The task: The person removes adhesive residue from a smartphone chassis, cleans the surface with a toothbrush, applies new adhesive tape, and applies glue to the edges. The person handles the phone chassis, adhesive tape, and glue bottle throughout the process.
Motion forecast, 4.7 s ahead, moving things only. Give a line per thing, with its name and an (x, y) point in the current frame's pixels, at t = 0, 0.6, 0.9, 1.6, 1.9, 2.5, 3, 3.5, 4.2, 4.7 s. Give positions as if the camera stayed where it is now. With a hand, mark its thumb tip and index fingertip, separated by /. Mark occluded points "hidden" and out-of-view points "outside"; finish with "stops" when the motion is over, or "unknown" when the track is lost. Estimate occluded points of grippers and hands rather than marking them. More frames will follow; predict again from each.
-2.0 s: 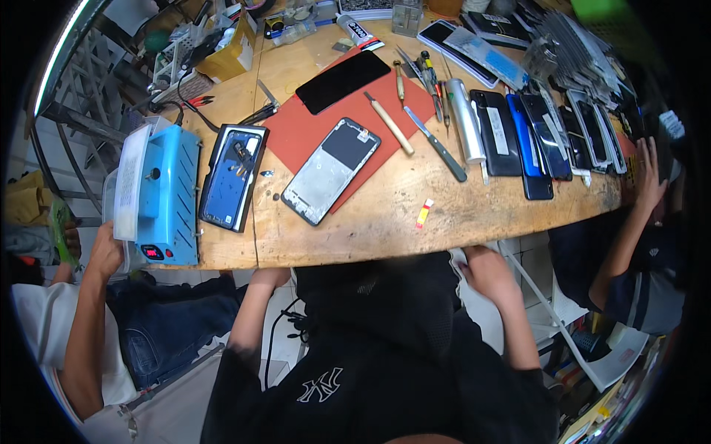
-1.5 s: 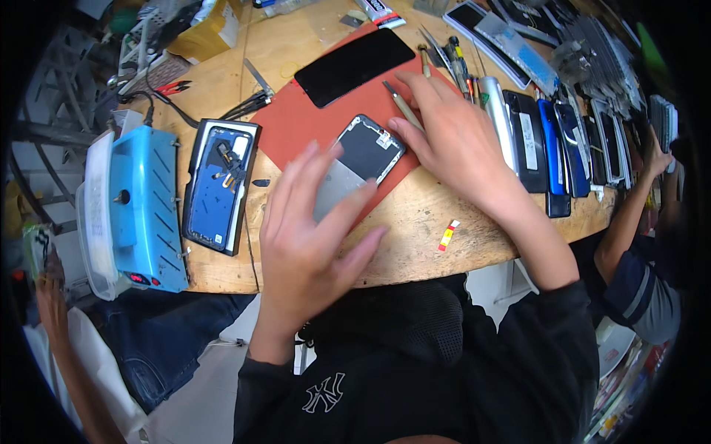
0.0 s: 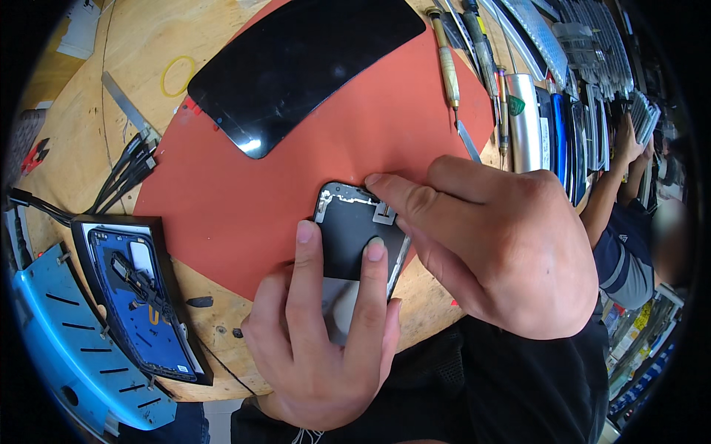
wooden-handled scraper blade: hidden hidden hidden (458, 208) (417, 203) (406, 203) (400, 199) (398, 200) (387, 194) (387, 190)
left hand: (380, 304)/(372, 251) (372, 309)/(369, 251) (375, 305)/(372, 254) (384, 298)/(369, 252) (385, 297)/(370, 250) (390, 295)/(373, 249) (385, 295)/(373, 248) (391, 294)/(370, 246) (391, 298)/(367, 251) (377, 296)/(364, 257)
right hand: (430, 228)/(386, 180) (413, 241)/(371, 180) (408, 232)/(365, 181) (416, 222)/(404, 165) (424, 223)/(401, 181) (421, 221)/(392, 178) (418, 218)/(388, 179) (412, 220)/(386, 179) (411, 207)/(383, 173) (402, 211)/(374, 178)

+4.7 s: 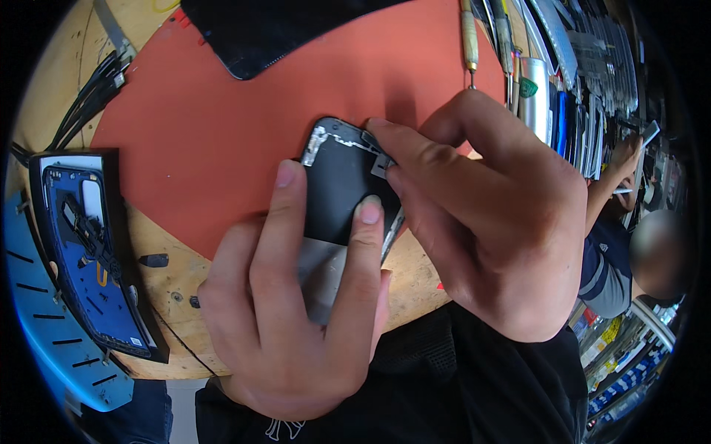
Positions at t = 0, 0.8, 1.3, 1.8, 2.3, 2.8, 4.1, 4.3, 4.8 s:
silver and black phone chassis: (328, 241) (329, 240) (332, 240) (325, 245) (307, 246) (316, 246) (316, 240) (309, 242) (305, 240)
wooden-handled scraper blade: (381, 153) (349, 134) (350, 132) (352, 135) (435, 139) (454, 186) (424, 178) stops
left hand: (361, 271)/(352, 222) (349, 269)/(352, 227) (353, 268)/(353, 217) (341, 278)/(358, 211) (319, 296)/(356, 229) (311, 301)/(377, 223) (324, 295)/(366, 220) (322, 287)/(354, 213) (332, 277)/(357, 238)
right hand: (403, 171)/(380, 126) (384, 158)/(356, 127) (398, 139)/(360, 103) (379, 140)/(334, 111) (420, 158)/(380, 114) (450, 198)/(427, 158) (439, 188)/(410, 151) (437, 175)/(409, 150) (427, 182)/(400, 172)

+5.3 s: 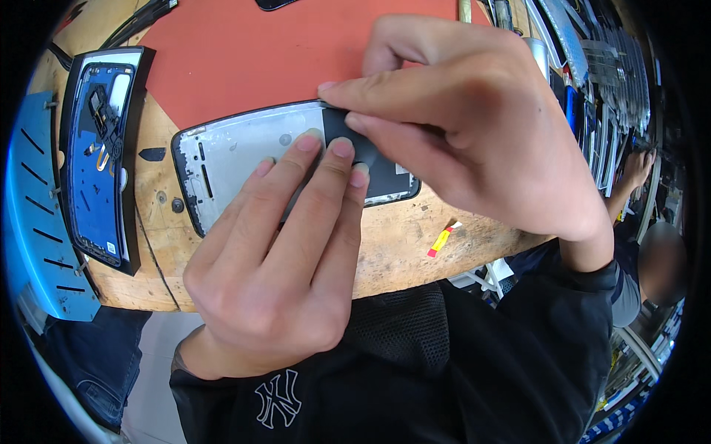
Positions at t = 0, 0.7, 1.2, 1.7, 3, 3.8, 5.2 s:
silver and black phone chassis: (297, 162) (298, 164) (305, 159) (315, 153) (307, 159) (297, 165) (370, 204)
wooden-handled scraper blade: (350, 111) (313, 113) (258, 120) (269, 120) (278, 124) (233, 131) (397, 123)
left hand: (328, 200)/(344, 169) (343, 205)/(345, 182) (349, 222)/(349, 196) (353, 234)/(350, 204) (319, 216)/(309, 189) (309, 227)/(304, 198) (320, 241)/(337, 198)
right hand: (379, 112)/(339, 85) (348, 107)/(304, 84) (326, 124)/(284, 102) (292, 126)/(239, 110) (299, 135)/(248, 107) (268, 133)/(220, 117) (397, 139)/(377, 103)

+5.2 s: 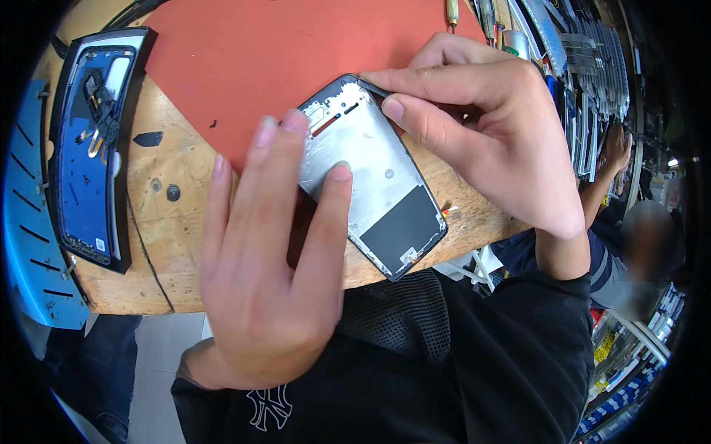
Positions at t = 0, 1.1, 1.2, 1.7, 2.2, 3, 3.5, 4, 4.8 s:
silver and black phone chassis: (367, 178) (359, 180) (364, 181) (360, 193) (336, 135) (307, 121) (310, 117) (332, 132) (319, 155)
wooden-handled scraper blade: (391, 97) (368, 87) (372, 84) (394, 79) (408, 76) (394, 69) hidden hidden (425, 110)
left hand: (317, 219)/(334, 172) (344, 231)/(337, 188) (350, 232)/(341, 192) (342, 242)/(334, 199) (354, 149)/(324, 98) (342, 149)/(303, 89) (342, 145)/(308, 82) (357, 165)/(322, 98) (352, 206)/(307, 124)
right hand: (391, 111)/(370, 79) (389, 100)/(347, 76) (397, 88)/(356, 76) (399, 109)/(355, 92) (405, 83)/(394, 63) (388, 77)/(374, 64) (399, 75)/(395, 75) (412, 79)/(397, 63) (421, 118)/(401, 78)

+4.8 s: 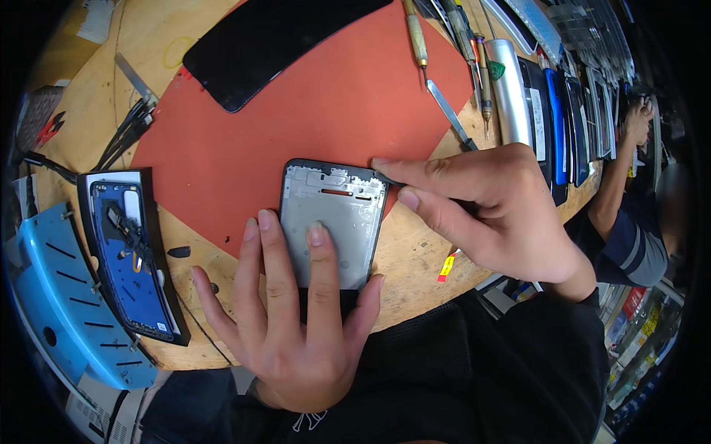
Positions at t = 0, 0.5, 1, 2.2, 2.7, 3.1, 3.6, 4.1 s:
silver and black phone chassis: (331, 246) (333, 241) (335, 242) (340, 238) (340, 242) (336, 241) (337, 241) (343, 238)
wooden-handled scraper blade: (417, 191) (409, 190) (376, 181) (371, 178) (416, 191) (370, 181) (369, 183) (342, 169)
left hand: (369, 278)/(313, 227) (375, 277)/(317, 227) (378, 275)/(320, 229) (385, 275)/(325, 233) (382, 277)/(326, 229) (377, 279)/(324, 229) (379, 277)/(324, 230) (384, 276)/(327, 232)
right hand: (415, 198)/(387, 162) (404, 196)/(382, 164) (387, 194)/(363, 162) (369, 182)/(352, 156) (416, 206)/(405, 172) (390, 197)/(371, 168) (378, 191)/(356, 163) (350, 182)/(326, 161)

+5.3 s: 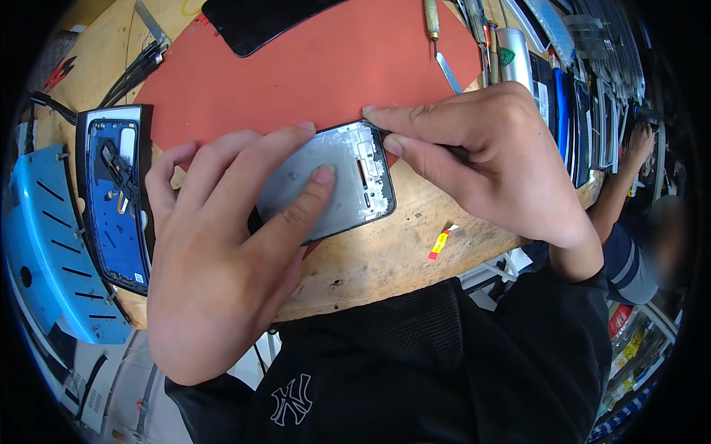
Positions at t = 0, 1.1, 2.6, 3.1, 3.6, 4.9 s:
silver and black phone chassis: (294, 189) (281, 187) (281, 192) (279, 193) (279, 192) (289, 187)
wooden-handled scraper blade: (400, 135) (424, 140) (385, 136) (372, 140) (348, 144) (274, 150)
left hand: (278, 250)/(323, 182) (298, 242)/(312, 194) (316, 240)/(312, 198) (304, 238)/(313, 197) (307, 239)/(310, 202) (320, 234)/(317, 204)
right hand: (407, 145)/(375, 117) (416, 153)/(389, 121) (383, 153)/(353, 122) (378, 153)/(344, 121) (351, 153)/(315, 125) (292, 157)/(260, 140)

